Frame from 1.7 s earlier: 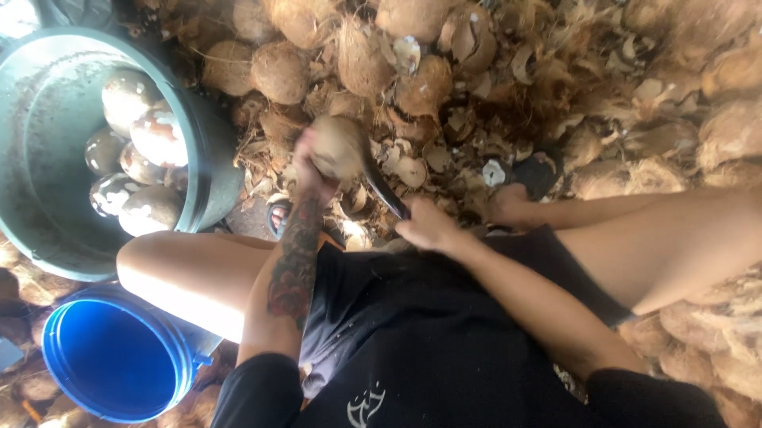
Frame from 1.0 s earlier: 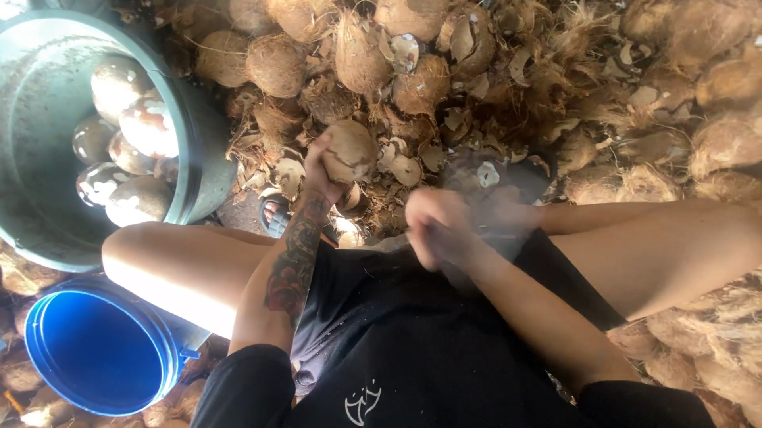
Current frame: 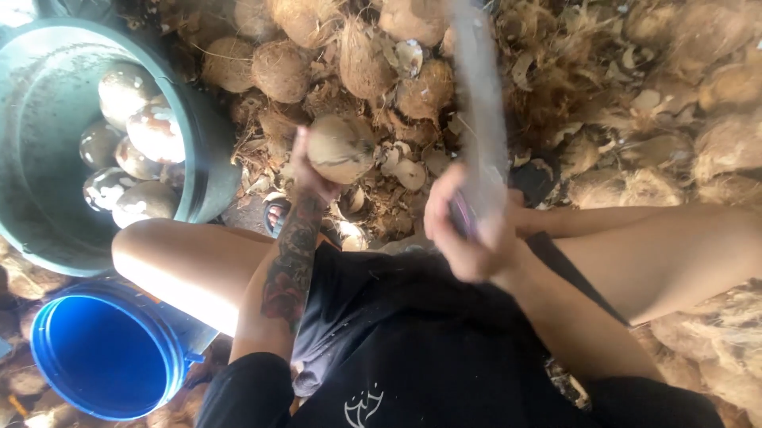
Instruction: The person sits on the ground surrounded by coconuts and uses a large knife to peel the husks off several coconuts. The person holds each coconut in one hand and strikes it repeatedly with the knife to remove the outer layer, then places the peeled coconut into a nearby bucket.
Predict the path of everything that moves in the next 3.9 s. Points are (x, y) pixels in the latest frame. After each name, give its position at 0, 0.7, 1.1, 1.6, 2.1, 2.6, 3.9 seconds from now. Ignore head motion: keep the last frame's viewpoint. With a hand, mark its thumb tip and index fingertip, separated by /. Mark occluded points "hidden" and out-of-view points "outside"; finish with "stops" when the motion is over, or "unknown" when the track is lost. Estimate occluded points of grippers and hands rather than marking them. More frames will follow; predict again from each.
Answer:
large curved knife: (481, 131) (486, 249) (434, 138) (418, 157) (391, 176) (478, 111) (412, 160)
smooth tan shelled coconut: (341, 147) (349, 156) (345, 154) (347, 155) (351, 154) (330, 136) (342, 147)
left hand: (298, 126)/(337, 115) (333, 135)/(348, 130) (326, 126)/(343, 118) (325, 134)/(343, 126) (336, 152)/(336, 123) (301, 127)/(326, 112) (307, 134)/(343, 123)
right hand: (420, 199)/(427, 220) (419, 230)/(422, 233) (426, 216)/(434, 222) (421, 217)/(432, 229) (408, 235)/(414, 241) (419, 209)/(429, 200) (408, 235)/(407, 224)

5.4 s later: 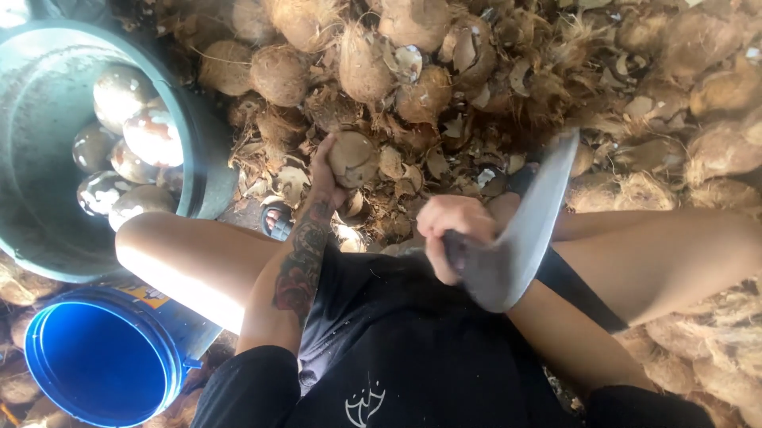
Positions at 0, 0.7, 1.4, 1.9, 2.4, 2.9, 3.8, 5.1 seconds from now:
large curved knife: (510, 256) (396, 185) (400, 182) (456, 116) (388, 180) (383, 180) (414, 142) (394, 176)
smooth tan shelled coconut: (352, 158) (353, 154) (362, 156) (349, 138) (349, 151) (346, 156) (354, 149) (365, 159)
left hand: (330, 131)/(352, 133) (334, 132)/(352, 133) (354, 139)/(360, 124) (309, 124)/(342, 110) (327, 127)/(348, 132) (328, 131)/(347, 130) (325, 127)/(350, 120) (350, 134)/(367, 137)
right hand: (419, 226)/(425, 239) (410, 235)/(413, 233) (415, 237)/(419, 241) (409, 183)/(417, 176) (406, 228)/(405, 219) (411, 227)/(412, 223) (421, 211)/(426, 210) (407, 216)/(415, 209)

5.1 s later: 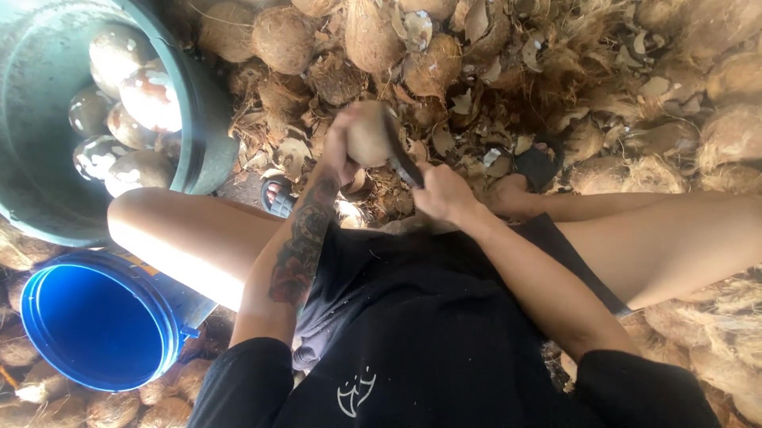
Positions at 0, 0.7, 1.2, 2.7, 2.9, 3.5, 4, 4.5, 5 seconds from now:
large curved knife: (399, 152) (424, 123) (391, 165) (381, 182) (397, 138) (399, 135) (412, 127) (410, 131) (442, 123)
smooth tan shelled coconut: (369, 133) (362, 126) (374, 136) (364, 148) (364, 144) (362, 140) (370, 146) (365, 138) (344, 145)
left hand: (355, 105)/(372, 111) (327, 97)/(364, 93) (366, 117)/(375, 108) (345, 119)/(365, 117) (349, 116)/(375, 108) (337, 112)/(370, 109) (351, 119)/(382, 114) (339, 111)/(370, 106) (317, 115)/(348, 112)
right hand: (410, 193)/(419, 187) (426, 186)/(432, 191) (413, 200)/(422, 197) (407, 196)/(410, 193) (411, 184)/(417, 192) (415, 183)/(421, 187) (418, 174)/(421, 184) (418, 176)/(423, 181) (430, 164)/(447, 152)

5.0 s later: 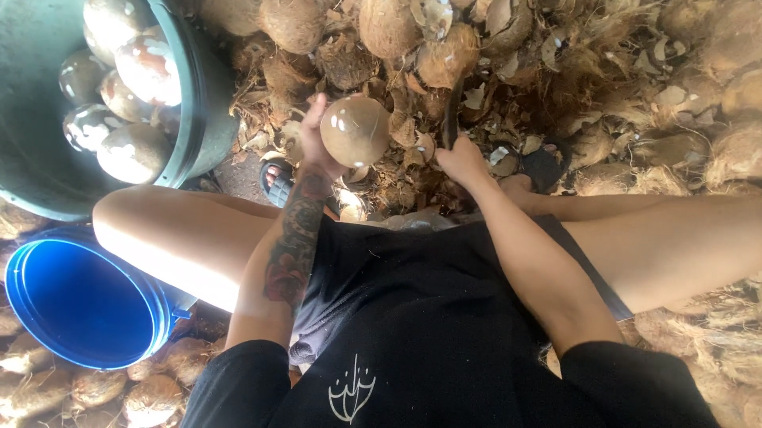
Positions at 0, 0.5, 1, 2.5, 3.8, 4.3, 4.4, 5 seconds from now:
large curved knife: (452, 113) (400, 128) hidden (382, 157) stops
smooth tan shelled coconut: (355, 131) (331, 150) (300, 147) (105, 123) (92, 127) stops
brown hairy coconut: (448, 56) (448, 56) (448, 56) (448, 56) (448, 56) (442, 46) (443, 48) (384, 62)
left hand: (326, 95)/(358, 95) (299, 127)/(326, 126) (248, 123)/(279, 120) (84, 137)/(61, 133) (287, 71)/(287, 54) (341, 108)/(343, 90) (339, 99)/(341, 79) (390, 98)/(364, 37)
right hand: (437, 156)/(455, 144) (409, 172)/(417, 155) (286, 180)/(285, 120) (178, 95)/(101, 82) (447, 96)/(480, 65) (415, 70)/(467, 29) (417, 72)/(471, 32) (421, 67)/(420, 52)

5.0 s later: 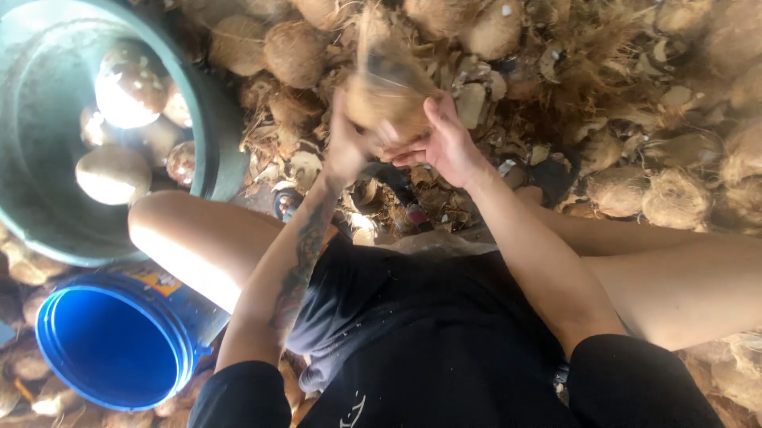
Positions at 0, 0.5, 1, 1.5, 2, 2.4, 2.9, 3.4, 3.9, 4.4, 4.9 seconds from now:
large curved knife: (395, 183) (388, 180) (399, 172) (430, 141) (391, 171) (615, 292) (602, 292) (436, 138) (449, 121) (449, 121) hidden
brown hairy coconut: (388, 95) (305, 116) (289, 103) (310, 130) (342, 137) (349, 155) (357, 161) (348, 160) (372, 157) (403, 180) (410, 166)
left hand: (397, 130)/(367, 74) (273, 109)/(260, 109) (288, 156)/(221, 143) (281, 121)/(281, 106) (302, 123)/(329, 123) (313, 133)/(342, 137) (327, 131)/(353, 138) (317, 145)/(337, 126) (329, 146)/(345, 126) (440, 198)/(422, 144) (423, 164)/(402, 155)
right hand: (425, 98)/(422, 80) (404, 216)/(424, 213) (423, 201)/(425, 205) (443, 197)/(450, 184) (419, 217)/(430, 222) (449, 233)/(446, 235) (446, 226)/(437, 236) (438, 194)/(440, 198) (425, 139)/(426, 137) (400, 153)/(401, 136) (401, 127)/(408, 117)

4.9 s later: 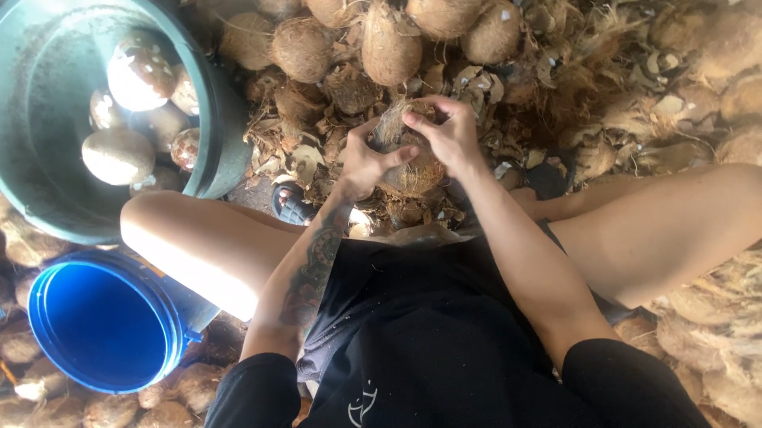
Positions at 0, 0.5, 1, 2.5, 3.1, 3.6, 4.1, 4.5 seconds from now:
brown hairy coconut: (408, 155) (406, 148) (414, 159) (425, 173) (431, 180) (430, 164) (437, 162) (403, 145)
tuft of coconut husk fibre: hidden hidden hidden hidden hidden (442, 131) (516, 96) (603, 81)
left hand: (421, 149)/(402, 141) (429, 146)/(408, 114) (438, 163)/(408, 128) (439, 196)/(435, 137) (454, 194)/(437, 138) (430, 187)/(434, 109) (419, 174)/(450, 105) (380, 155)/(394, 98)
right hand: (402, 114)/(409, 105) (417, 105)/(412, 105) (425, 104)/(423, 111) (477, 81)/(456, 121) (472, 81)/(451, 132) (453, 84)/(430, 117) (554, 52)/(524, 95) (680, 49)/(653, 65)

